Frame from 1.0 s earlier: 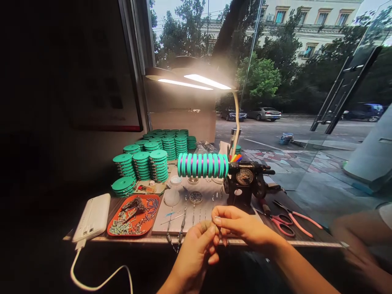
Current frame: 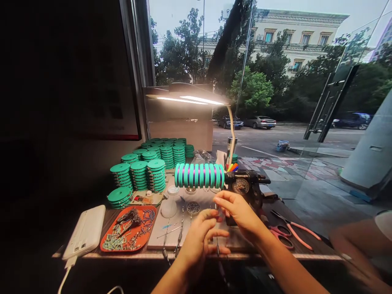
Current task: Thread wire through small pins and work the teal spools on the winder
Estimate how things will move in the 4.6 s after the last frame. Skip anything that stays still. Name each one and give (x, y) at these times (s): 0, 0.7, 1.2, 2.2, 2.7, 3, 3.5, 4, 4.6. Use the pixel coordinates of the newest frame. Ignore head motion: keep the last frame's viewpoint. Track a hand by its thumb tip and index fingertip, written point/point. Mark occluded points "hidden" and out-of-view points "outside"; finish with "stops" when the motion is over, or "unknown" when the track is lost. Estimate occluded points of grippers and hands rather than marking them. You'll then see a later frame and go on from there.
thin wire with small pins: (217, 235) (218, 226) (214, 248) (224, 237) (225, 236) (232, 224) (226, 245) outside outside
left hand: (216, 219)/(217, 214) (221, 211)/(219, 215) (218, 234)/(219, 240) (217, 230)/(212, 222) (216, 221)/(218, 211) (232, 216)/(235, 216) (228, 240)/(236, 257) (223, 277)/outside (224, 282)/outside
right hand: (214, 198)/(215, 203) (214, 201)/(217, 206) (213, 215)/(216, 221) (221, 197)/(220, 196) (221, 195)/(220, 201) (224, 201)/(223, 207) (224, 207)/(221, 212) (227, 201)/(221, 203) (223, 200)/(225, 205)

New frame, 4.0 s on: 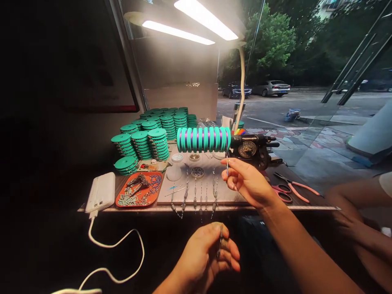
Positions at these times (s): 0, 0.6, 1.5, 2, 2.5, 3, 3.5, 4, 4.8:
thin wire with small pins: (221, 234) (223, 237) (227, 184) (222, 231) (219, 227) (219, 228) (218, 210) (220, 177) (221, 208)
left hand: (222, 223)/(229, 238) (223, 226)/(233, 240) (232, 167)/(234, 175) (225, 196)/(229, 208) (219, 207)/(230, 215) (220, 215)/(227, 221) (220, 198)/(219, 192) (223, 157)/(227, 162) (225, 187)/(226, 194)
right hand: (228, 161)/(221, 165) (224, 161)/(225, 166) (226, 160)/(227, 166) (224, 160)/(224, 164) (224, 159)/(224, 163) (219, 217)/(219, 218) (225, 161)/(221, 161) (221, 153)/(222, 158) (223, 154)/(224, 159)

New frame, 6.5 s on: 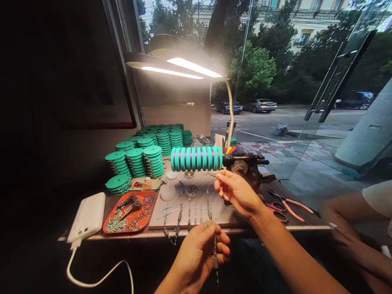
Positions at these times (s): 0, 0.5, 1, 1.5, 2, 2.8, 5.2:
row of teal spools: (197, 158) (197, 158) (197, 158) (197, 158) (197, 158) (197, 158) (188, 161)
thin wire with small pins: (215, 252) (214, 248) (218, 189) (223, 217) (220, 231) (224, 210) (224, 210)
left hand: (218, 223)/(220, 231) (216, 221)/(219, 228) (219, 175)/(221, 181) (225, 201)/(224, 208) (221, 212)/(226, 219) (224, 218)/(217, 207) (161, 143)/(162, 134)
right hand: (216, 173)/(219, 178) (214, 174)/(216, 179) (215, 173)/(217, 179) (218, 177)/(223, 182) (217, 205)/(219, 211) (227, 145)/(226, 148) (196, 145)/(199, 150)

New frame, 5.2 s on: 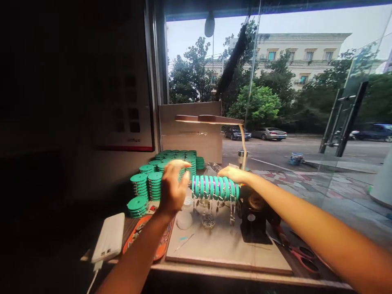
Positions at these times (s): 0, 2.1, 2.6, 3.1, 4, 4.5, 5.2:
row of teal spools: (213, 188) (221, 178) (216, 185) (211, 188) (212, 187) (213, 178) (215, 189)
right hand: (218, 174)/(220, 178) (199, 178)/(199, 176) (199, 178)/(200, 178) (198, 177)/(202, 179) (213, 184)/(211, 185) (207, 175)/(205, 172) (226, 181)/(223, 184)

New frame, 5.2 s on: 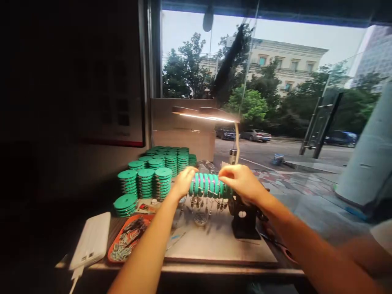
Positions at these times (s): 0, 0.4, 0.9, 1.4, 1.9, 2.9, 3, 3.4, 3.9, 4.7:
left hand: (193, 170)/(198, 172) (195, 168)/(197, 172) (198, 171)/(199, 171) (197, 170)/(197, 172) (190, 178)/(196, 173) (190, 173)/(195, 169) (190, 175)/(195, 170) (189, 178)/(195, 172) (191, 178)/(196, 173) (198, 171)/(197, 171)
right hand: (219, 178)/(216, 181) (212, 189)/(210, 190) (223, 186)/(220, 189) (227, 184)/(222, 182) (223, 196)/(218, 194) (222, 192)/(218, 193) (223, 200)/(217, 199) (215, 198)/(208, 206) (219, 200)/(221, 209) (235, 193)/(232, 191)

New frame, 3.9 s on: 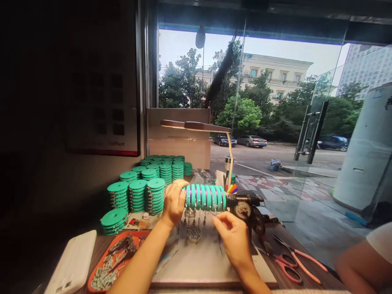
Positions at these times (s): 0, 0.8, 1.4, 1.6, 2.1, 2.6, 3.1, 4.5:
left hand: (184, 192)/(190, 186) (192, 183)/(192, 184) (192, 183)/(192, 186) (192, 183)/(192, 186) (194, 188)/(193, 185) (193, 187)/(193, 183) (184, 183)/(190, 187) (184, 184)/(190, 186)
right hand: (213, 217)/(216, 226) (230, 208)/(226, 206) (230, 202)/(227, 204) (231, 206)/(224, 206) (228, 206)/(223, 198) (216, 200)/(213, 200) (211, 205)/(208, 208) (207, 209)/(207, 216)

